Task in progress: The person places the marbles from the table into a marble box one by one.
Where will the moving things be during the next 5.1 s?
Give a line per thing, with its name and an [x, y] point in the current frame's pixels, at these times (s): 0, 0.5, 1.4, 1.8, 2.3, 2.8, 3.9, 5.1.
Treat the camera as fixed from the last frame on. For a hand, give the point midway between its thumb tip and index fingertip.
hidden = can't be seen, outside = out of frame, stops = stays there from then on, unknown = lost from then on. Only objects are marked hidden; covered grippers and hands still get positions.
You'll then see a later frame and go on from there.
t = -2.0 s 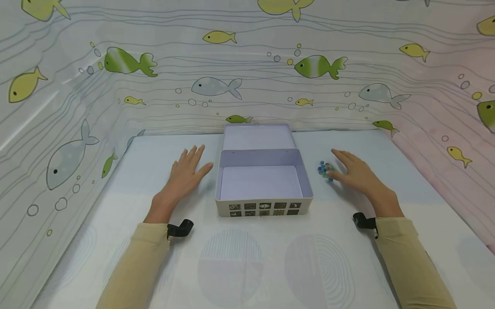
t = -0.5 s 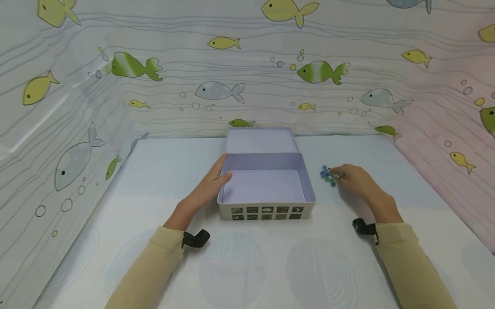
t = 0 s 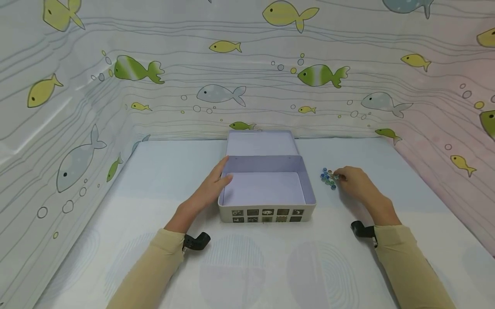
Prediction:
teal glass marble: [339, 177] [341, 178] [335, 172] [325, 167] [309, 169] [291, 177] [279, 189] [281, 197]
right hand: [333, 177] [335, 181] [331, 174] [320, 169] [303, 171] [284, 180] [274, 195] [269, 184]

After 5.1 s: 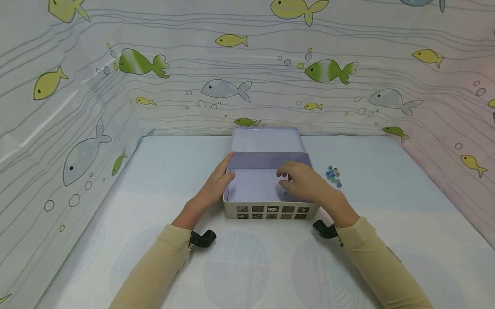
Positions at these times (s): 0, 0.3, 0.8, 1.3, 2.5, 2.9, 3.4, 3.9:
brownish glass marble: [337, 173] [337, 173] hidden hidden [338, 174] [338, 174] [338, 170] [335, 163]
right hand: [274, 181] [280, 172] [298, 160] [318, 161] [334, 174] [336, 175] [335, 173] [330, 165]

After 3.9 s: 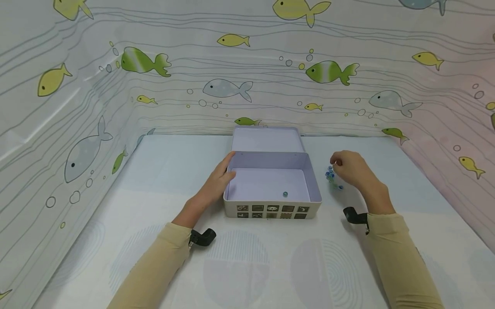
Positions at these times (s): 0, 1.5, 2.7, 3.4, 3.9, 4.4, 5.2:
brownish glass marble: [335, 163] [289, 175] [284, 187] [285, 191] stops
right hand: [330, 165] [282, 177] [280, 192] [277, 187] [286, 177] [304, 163] [330, 175]

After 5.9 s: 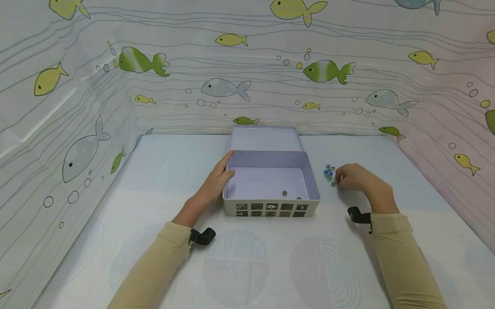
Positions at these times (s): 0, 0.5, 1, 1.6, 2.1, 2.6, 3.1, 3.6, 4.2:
dark blue glass marble: [339, 182] [339, 181] [335, 173] [324, 165] [311, 162] [294, 172] [287, 180] stops
right hand: [336, 185] [336, 184] [330, 173] [319, 166] [306, 164] [288, 175] [280, 184] [279, 189] [279, 188]

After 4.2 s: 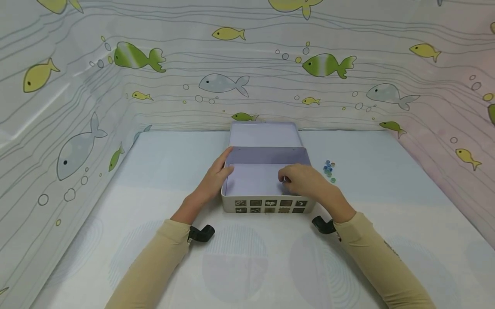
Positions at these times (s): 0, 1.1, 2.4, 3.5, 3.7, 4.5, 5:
green glass marble: [333, 180] hidden hidden [332, 174] [332, 172] [323, 163] [310, 162]
right hand: [278, 184] [293, 163] [329, 177] [333, 178] [331, 175] [318, 163] [303, 164]

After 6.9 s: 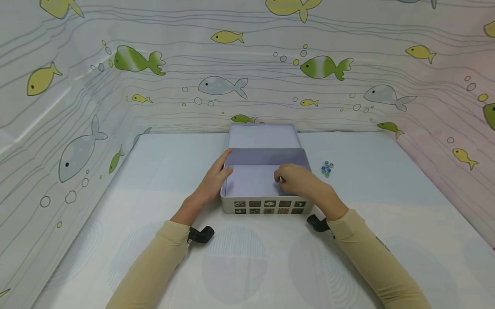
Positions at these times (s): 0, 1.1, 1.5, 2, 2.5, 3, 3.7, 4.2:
green glass marble: [279, 181] [289, 191] [292, 194] stops
right hand: [274, 184] [282, 169] [299, 158] [316, 163] [323, 170] [323, 177] [323, 176] [319, 169]

